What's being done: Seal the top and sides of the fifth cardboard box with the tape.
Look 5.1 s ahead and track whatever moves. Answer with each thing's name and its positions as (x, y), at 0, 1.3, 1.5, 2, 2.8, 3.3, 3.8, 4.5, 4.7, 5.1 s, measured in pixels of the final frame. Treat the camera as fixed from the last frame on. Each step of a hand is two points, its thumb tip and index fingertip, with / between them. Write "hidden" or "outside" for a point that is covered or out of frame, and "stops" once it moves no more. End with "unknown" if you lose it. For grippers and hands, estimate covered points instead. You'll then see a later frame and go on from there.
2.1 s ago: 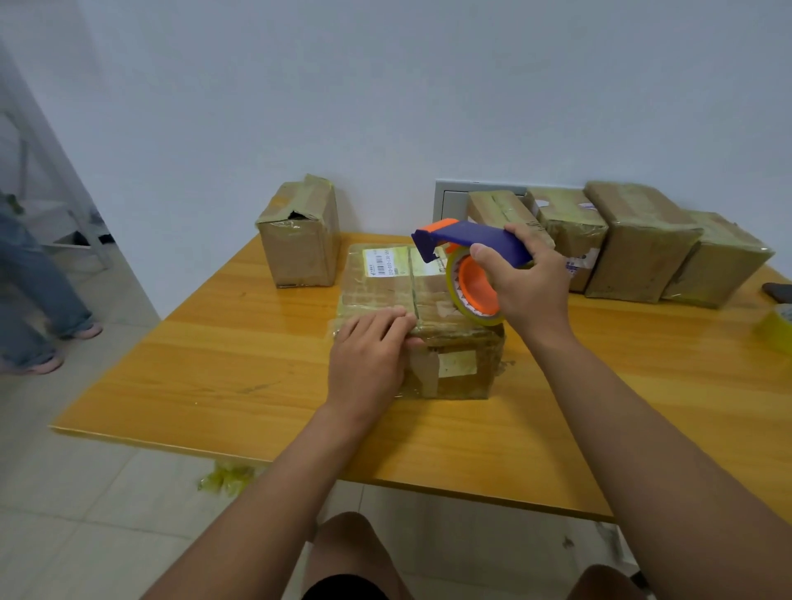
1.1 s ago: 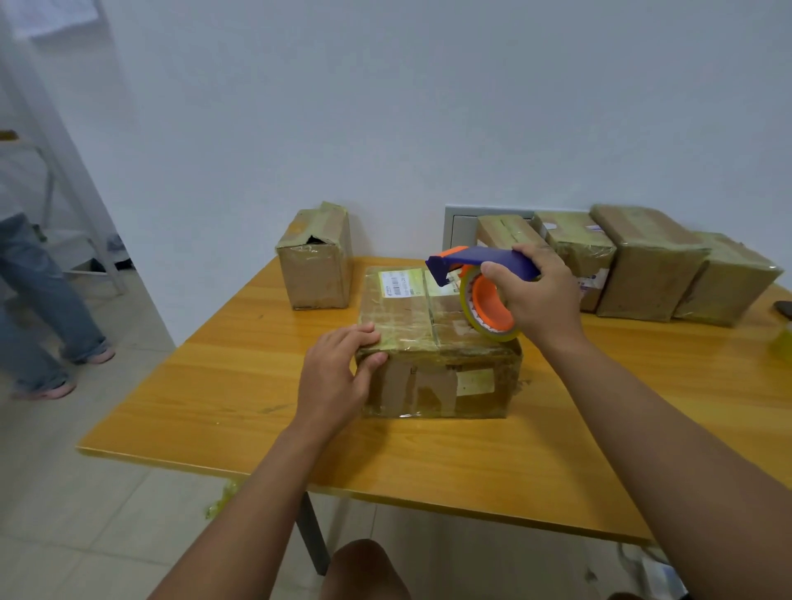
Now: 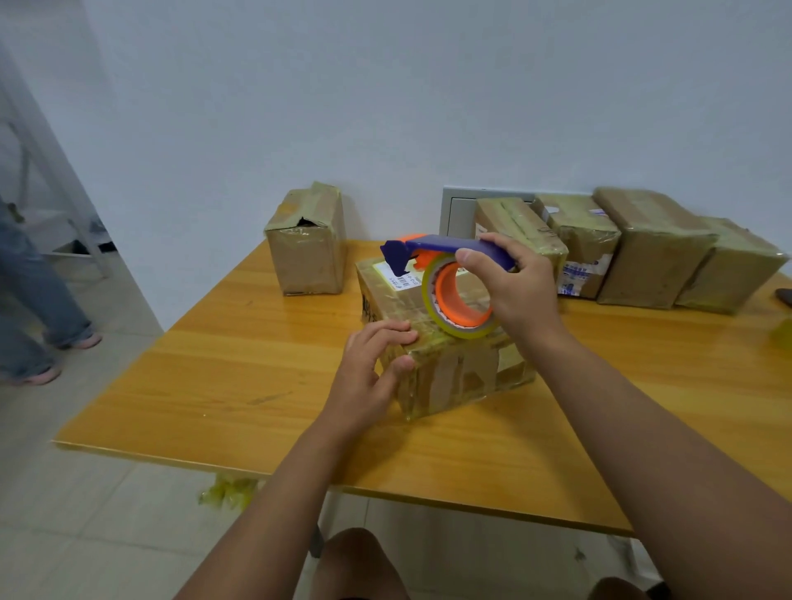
purple and orange tape dispenser: (452, 272) (511, 261) (558, 285) (571, 334) (612, 256) (585, 244) (542, 252) (516, 269) stops
wide cardboard box with white labels: (443, 336) (439, 320) (436, 317) (434, 312) (398, 329) (430, 333) (462, 335) stops
left hand: (411, 352)/(416, 331) (366, 346)/(376, 307) (423, 341)/(417, 302) (437, 333)/(444, 313) (382, 355)/(390, 320) (449, 352)/(444, 323) (403, 345)/(424, 322) (393, 354)/(400, 326) (399, 350)/(401, 323) (397, 346)/(401, 325)
right hand: (464, 249)/(480, 232) (530, 250)/(550, 236) (580, 284)/(602, 269) (573, 338)/(614, 319) (633, 261)/(666, 247) (609, 243)/(639, 227) (563, 250)/(588, 225) (532, 268)/(557, 241) stops

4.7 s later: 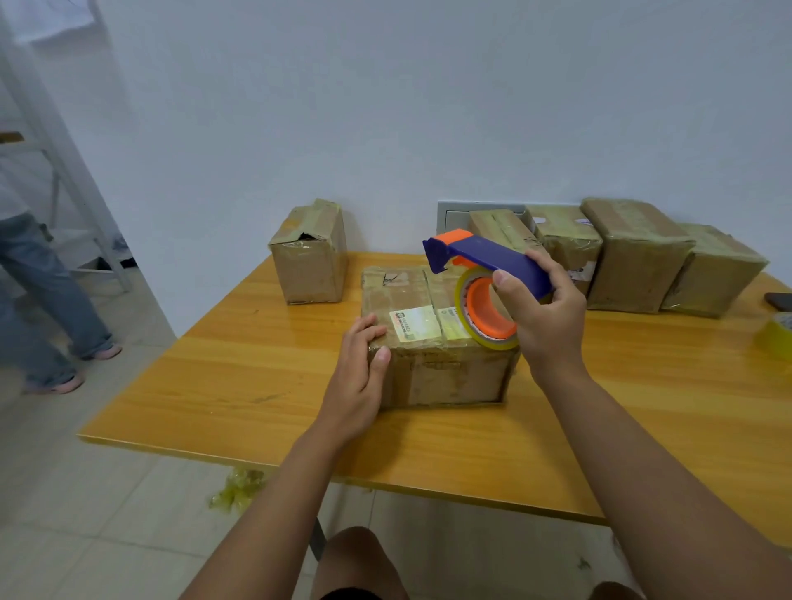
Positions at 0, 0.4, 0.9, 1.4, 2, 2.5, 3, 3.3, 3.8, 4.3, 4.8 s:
purple and orange tape dispenser: (488, 276) (485, 278) (485, 278) (482, 277) (483, 278) (478, 280) (487, 276) (538, 262) (561, 280) (575, 301) (559, 326)
wide cardboard box with white labels: (437, 338) (437, 338) (437, 338) (437, 338) (437, 338) (437, 338) (437, 338) (437, 338) (435, 328) (435, 319) (432, 298)
left hand: (385, 350)/(388, 326) (382, 347)/(387, 327) (384, 351)/(385, 327) (384, 351)/(384, 330) (385, 348)/(386, 329) (369, 344)/(378, 335) (379, 347)/(381, 330) (399, 344)/(412, 319) (477, 328)/(474, 325) (476, 326)/(475, 324) (446, 310)/(439, 297)
right hand: (502, 273)/(526, 249) (501, 274)/(525, 250) (498, 274)/(521, 248) (495, 275)/(520, 249) (496, 274)/(519, 248) (491, 275)/(516, 249) (502, 273)/(527, 248) (560, 264)/(588, 241) (581, 280)/(606, 261) (584, 306)/(619, 291) (556, 331)/(596, 315)

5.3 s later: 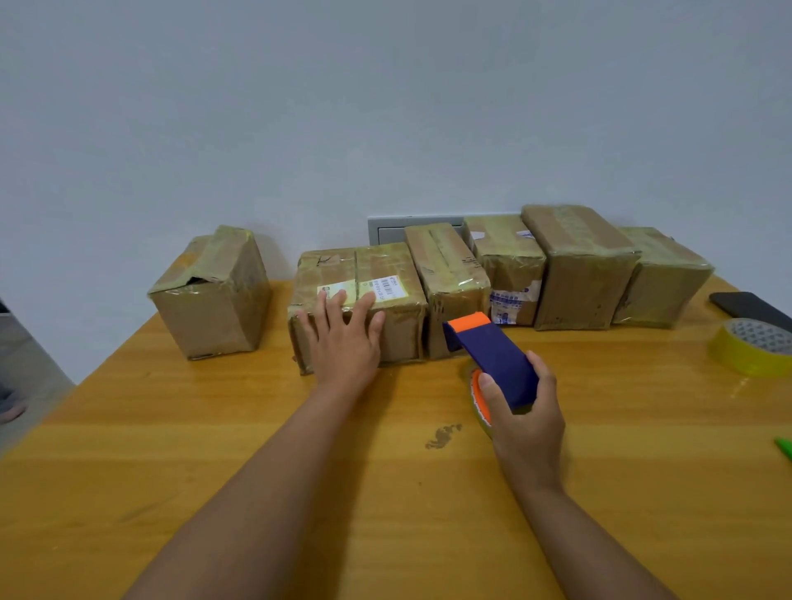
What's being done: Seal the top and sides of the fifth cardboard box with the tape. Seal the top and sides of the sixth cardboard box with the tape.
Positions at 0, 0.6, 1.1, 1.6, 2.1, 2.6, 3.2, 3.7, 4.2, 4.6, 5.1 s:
purple and orange tape dispenser: (493, 360) (491, 361) (431, 382) (430, 385) (451, 364) (425, 318) (362, 310) (381, 329) (363, 314) (361, 334) (362, 340)
wide cardboard box with white labels: (359, 306) (342, 301) stops
small cardboard box with yellow tape patch: (214, 294) (214, 294) (214, 287) (206, 330) (211, 432) (275, 427) (386, 454) stops
left hand: (377, 313)/(371, 297) (364, 306)/(343, 263) (244, 298)/(219, 284) (249, 331)/(228, 325) (319, 376)/(290, 329) (343, 443)/(319, 363) (353, 467)/(337, 367) (371, 480)/(335, 364) (243, 311)/(281, 340) (254, 332)/(277, 348) (271, 356)/(282, 347)
right hand: (485, 376)/(530, 347) (483, 379)/(529, 348) (440, 419)/(465, 363) (427, 423)/(455, 366) (447, 383)/(488, 334) (439, 335)/(475, 272) (376, 305)/(399, 256) (401, 317)/(415, 270) (404, 323)/(396, 265) (405, 347)/(394, 276) (403, 361)/(391, 281)

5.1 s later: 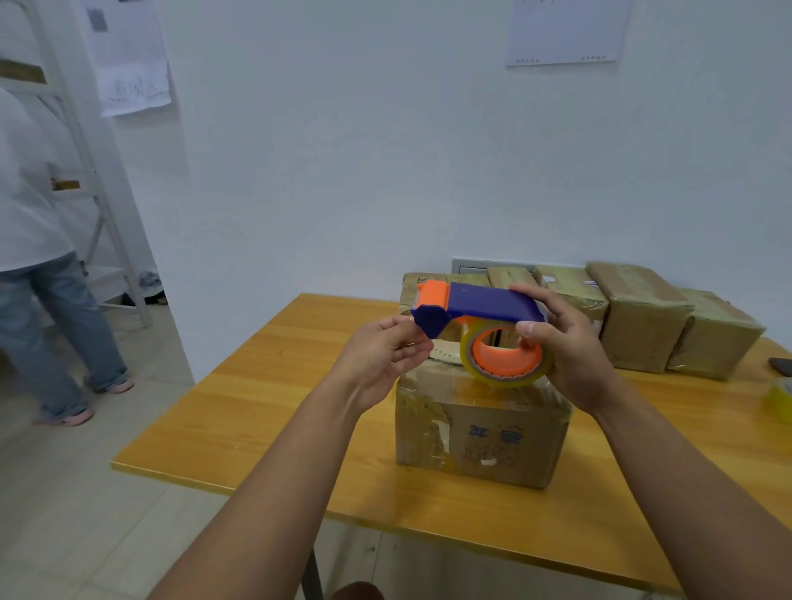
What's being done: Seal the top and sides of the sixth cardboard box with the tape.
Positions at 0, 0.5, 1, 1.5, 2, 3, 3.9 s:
purple and orange tape dispenser: (489, 318) (497, 314) (513, 311) (516, 335) (514, 337) (501, 337) (542, 344)
small cardboard box with yellow tape patch: (481, 417) (481, 417) (481, 417) (481, 417) (481, 417) (473, 413) (464, 408)
left hand: (424, 325)/(427, 323) (406, 331)/(411, 336) (387, 332)/(389, 346) (403, 354)/(397, 368) (400, 344)/(381, 331) (462, 403)/(433, 336) (474, 410)/(452, 342)
right hand: (518, 329)/(507, 287) (511, 317)/(503, 276) (524, 309)/(515, 275) (522, 326)/(514, 296) (521, 327)/(513, 300) (499, 326)/(511, 298) (542, 329)/(549, 302)

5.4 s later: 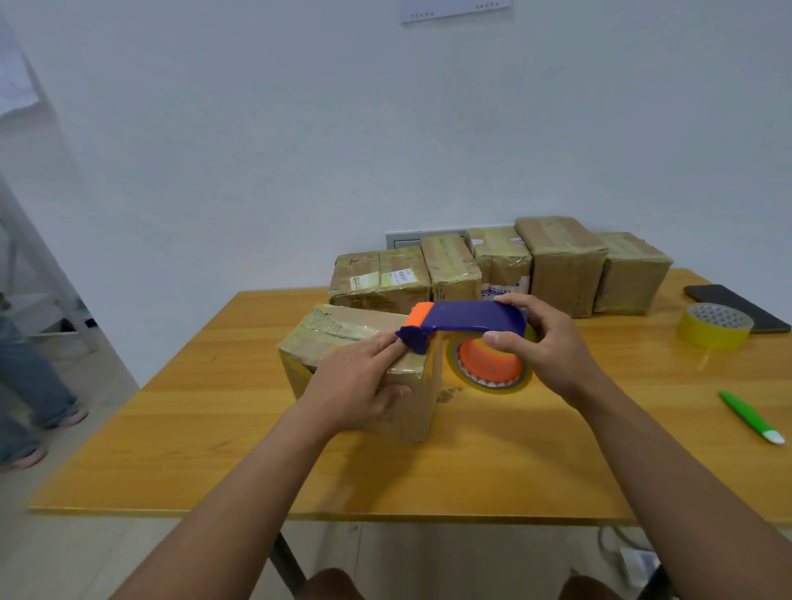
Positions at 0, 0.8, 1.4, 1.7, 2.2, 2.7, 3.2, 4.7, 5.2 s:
purple and orange tape dispenser: (473, 333) (505, 344) (531, 361) (515, 340) (484, 329) (452, 328) (454, 322) (475, 309) (472, 332)
small cardboard box with yellow tape patch: (361, 371) (364, 369) (355, 373) (353, 371) (350, 380) (330, 378) (334, 375) (385, 364) (388, 364)
left hand: (410, 383)/(412, 329) (425, 388)/(425, 336) (418, 362)/(407, 354) (420, 352)/(402, 331) (393, 374)/(380, 346) (376, 391)/(354, 353) (363, 380)/(347, 355) (392, 371)/(400, 345) (384, 364)/(386, 351)
right hand: (489, 336)/(494, 297) (496, 331)/(499, 310) (514, 329)/(529, 339) (512, 308)/(525, 311) (489, 300)/(507, 288) (460, 303)/(479, 286) (467, 301)/(486, 283) (496, 297)/(513, 278) (501, 327)/(504, 298)

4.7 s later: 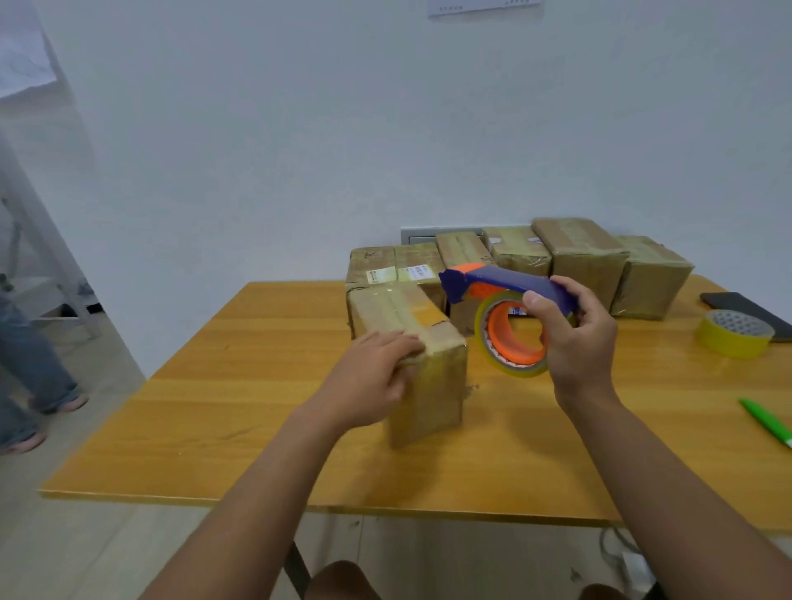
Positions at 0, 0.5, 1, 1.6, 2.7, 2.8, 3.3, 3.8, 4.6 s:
purple and orange tape dispenser: (507, 306) (506, 328) (488, 382) (487, 379) (479, 368) (489, 350) (503, 303) (508, 306) (501, 325)
left hand: (418, 365)/(425, 340) (410, 358)/(410, 346) (402, 344)/(423, 369) (412, 362)/(424, 370) (391, 381)/(405, 380) (369, 363)/(379, 365) (352, 318)/(361, 313) (367, 313)/(362, 315) (371, 333)/(369, 311)
right hand: (531, 294)/(547, 275) (540, 324)/(539, 295) (530, 393)/(518, 350) (522, 405)/(515, 346) (515, 391)/(505, 326) (519, 372)/(516, 311) (524, 305)/(524, 261) (513, 297)/(518, 264) (505, 315)/(505, 290)

